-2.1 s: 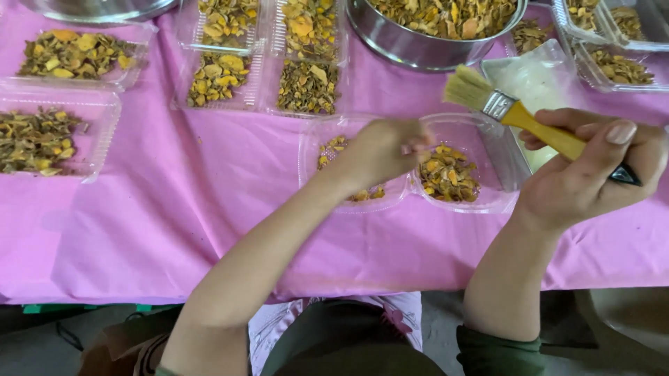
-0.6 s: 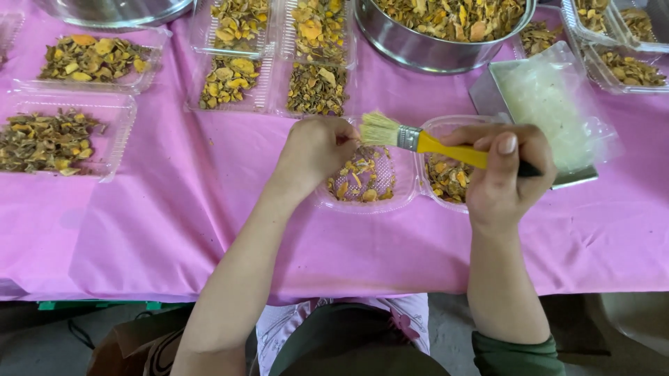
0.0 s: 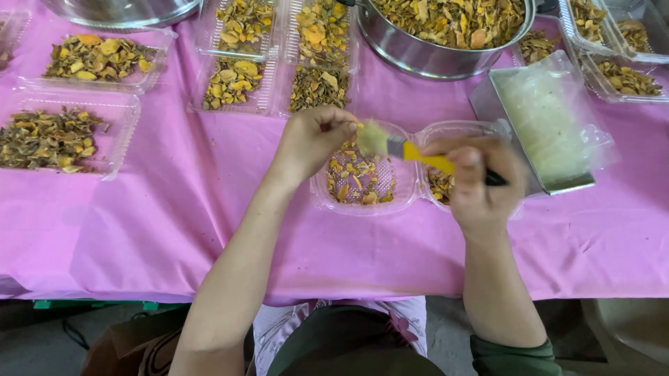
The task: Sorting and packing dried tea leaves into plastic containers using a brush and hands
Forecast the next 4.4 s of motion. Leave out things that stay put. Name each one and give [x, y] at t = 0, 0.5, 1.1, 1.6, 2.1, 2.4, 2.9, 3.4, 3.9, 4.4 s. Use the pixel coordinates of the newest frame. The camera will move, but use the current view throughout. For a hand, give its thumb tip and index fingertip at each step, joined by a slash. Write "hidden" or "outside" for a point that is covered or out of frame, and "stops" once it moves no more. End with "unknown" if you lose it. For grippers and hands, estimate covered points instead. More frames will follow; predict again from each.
yellow-handled brush: [423, 156] [429, 148] [431, 151] [443, 148] [414, 159] [422, 167] [535, 122] [498, 132] [476, 135] [417, 151]
left hand: [352, 131]/[359, 127] [353, 126]/[358, 123] [352, 130]/[359, 125] [355, 128]/[360, 128] [354, 125]/[357, 111] [360, 135]/[367, 106] [446, 144]/[466, 145] [333, 155]/[331, 162] [333, 154]/[334, 160] [357, 113]/[361, 108]
right hand: [469, 147]/[450, 160] [478, 142]/[454, 151] [488, 156]/[462, 160] [496, 150]/[479, 155] [448, 155]/[425, 153] [430, 148]/[425, 168] [613, 121]/[584, 130] [555, 124]/[537, 133] [520, 124]/[509, 138] [459, 137]/[441, 159]

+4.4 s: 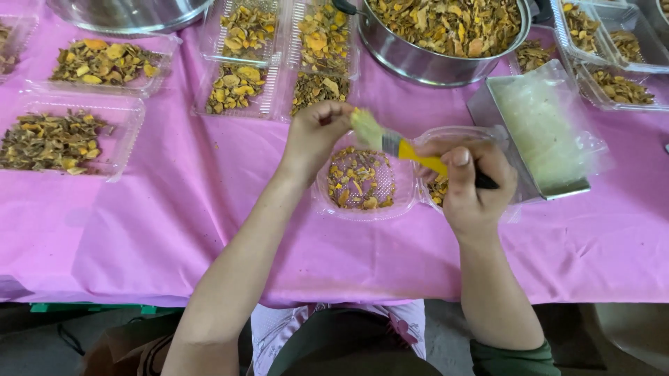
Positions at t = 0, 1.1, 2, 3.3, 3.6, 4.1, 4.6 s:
yellow-handled brush: [418, 155] [409, 170] [515, 132] [458, 150] [418, 170] [433, 144] [410, 163]
small dried leaf piece: [356, 112] [361, 112] [405, 141] hidden hidden hidden hidden
left hand: [358, 118]/[362, 113] [356, 118]/[359, 114] [398, 141]/[406, 143] [353, 162]/[346, 177] [354, 129]/[360, 126] [352, 128]/[353, 122] [352, 124]/[360, 121]
right hand: [459, 140]/[441, 162] [436, 156]/[427, 173] [583, 132]/[558, 140] [505, 141]/[491, 153] [446, 142]/[435, 168] [492, 148]/[461, 154] [443, 153]/[425, 163]

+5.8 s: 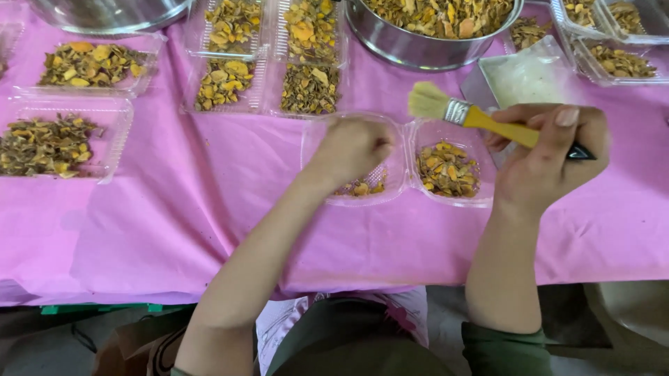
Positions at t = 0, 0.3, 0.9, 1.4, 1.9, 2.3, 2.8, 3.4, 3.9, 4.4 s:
yellow-handled brush: [493, 124] [502, 123] [479, 128] [469, 133] [422, 150] [397, 156] [427, 126] [410, 142] [402, 145] [403, 149]
small dried leaf piece: hidden hidden hidden hidden hidden [336, 114] [339, 118] [341, 130] [341, 127] [341, 123]
left hand: [380, 145]/[384, 152] [371, 142]/[396, 147] [341, 172]/[337, 178] [347, 169]/[342, 177] [348, 147]/[346, 147] [336, 119]/[340, 114] [340, 123]/[345, 114] [341, 133]/[345, 125] [338, 134]/[337, 133] [339, 128]/[344, 118]
right hand: [569, 109]/[536, 125] [575, 107]/[543, 123] [530, 115]/[514, 128] [514, 116]/[500, 135] [442, 114]/[427, 136] [427, 125]/[409, 148] [509, 121]/[475, 130] [441, 118]/[422, 137] [440, 129]/[416, 139] [438, 132]/[421, 147]

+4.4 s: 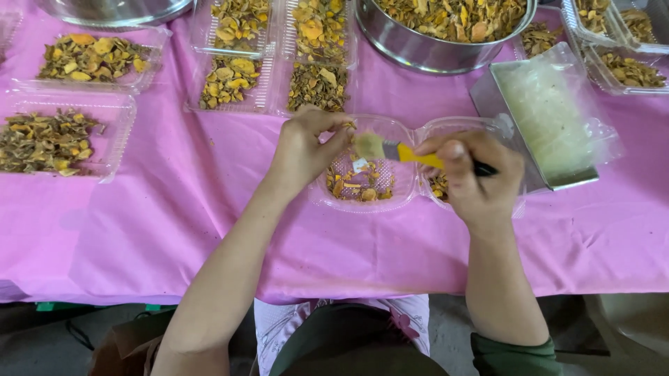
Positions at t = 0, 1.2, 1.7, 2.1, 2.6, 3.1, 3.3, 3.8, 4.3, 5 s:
yellow-handled brush: [416, 157] [425, 159] [433, 144] [444, 143] [429, 161] [425, 153] [445, 144] [547, 125] [533, 129] [479, 140]
left hand: [348, 131]/[353, 120] [356, 136]/[361, 124] [348, 129]/[338, 143] [355, 129]/[362, 120] [355, 133]/[361, 123] [354, 132]/[358, 119] [349, 125]/[355, 116] [458, 143]/[458, 151] [369, 149]/[383, 152] [322, 184]/[335, 187]
right hand: [454, 140]/[434, 155] [469, 136]/[454, 158] [504, 151]/[483, 158] [517, 143]/[496, 155] [454, 142]/[434, 153] [478, 169]/[455, 170] [470, 137]/[460, 154] [624, 123]/[586, 132] [607, 124]/[574, 134] [528, 130]/[513, 148]

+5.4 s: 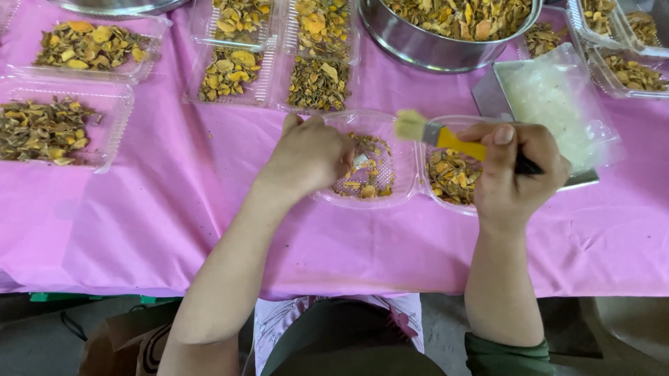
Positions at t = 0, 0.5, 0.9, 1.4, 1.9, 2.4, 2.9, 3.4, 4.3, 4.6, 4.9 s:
yellow-handled brush: [460, 145] [421, 149] [428, 147] [441, 145] [418, 163] [431, 139] [414, 183] [556, 120] [480, 146] [462, 133] [445, 135]
small dried leaf piece: hidden [347, 126] [352, 133] [349, 134] [351, 111] [355, 115] [359, 121] hidden hidden hidden hidden
left hand: [338, 168]/[338, 175] [341, 127]/[343, 126] [346, 131]/[351, 124] [352, 131]/[366, 121] [343, 119]/[360, 75] [351, 117]/[359, 77] [355, 119]/[364, 91] [446, 141]/[479, 133] [330, 163]/[327, 166] [345, 175]/[335, 171] [336, 149]/[332, 159]
right hand: [505, 127]/[493, 148] [469, 145]/[447, 156] [479, 147]/[454, 154] [495, 147]/[472, 156] [485, 155]/[456, 164] [500, 154]/[470, 152] [425, 156]/[418, 174] [656, 115]/[615, 131] [537, 130]/[522, 146] [500, 108]/[487, 130] [472, 101]/[455, 124]

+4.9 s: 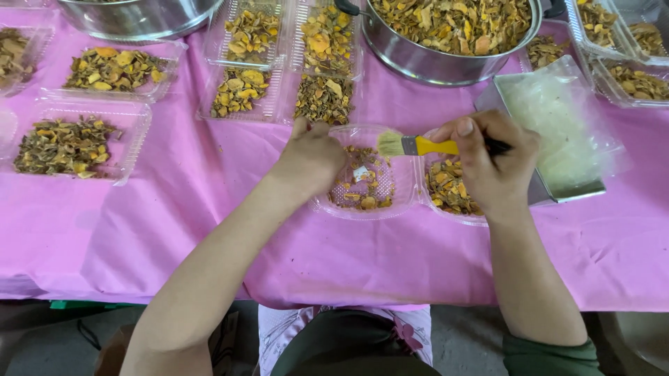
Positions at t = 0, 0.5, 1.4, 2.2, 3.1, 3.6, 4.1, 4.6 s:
yellow-handled brush: [437, 146] [409, 163] [441, 150] [409, 178] [449, 151] [436, 154] [411, 179] [446, 152]
left hand: [336, 161]/[333, 170] [350, 156]/[347, 160] [347, 140]/[355, 133] [348, 135]/[357, 129] stops
right hand: [461, 113]/[446, 135] [431, 150]/[418, 158] [520, 153]/[490, 155] [442, 153]/[435, 174] [523, 150]/[492, 155] [506, 148]/[477, 152] [442, 161]/[436, 179] [518, 147]/[490, 152]

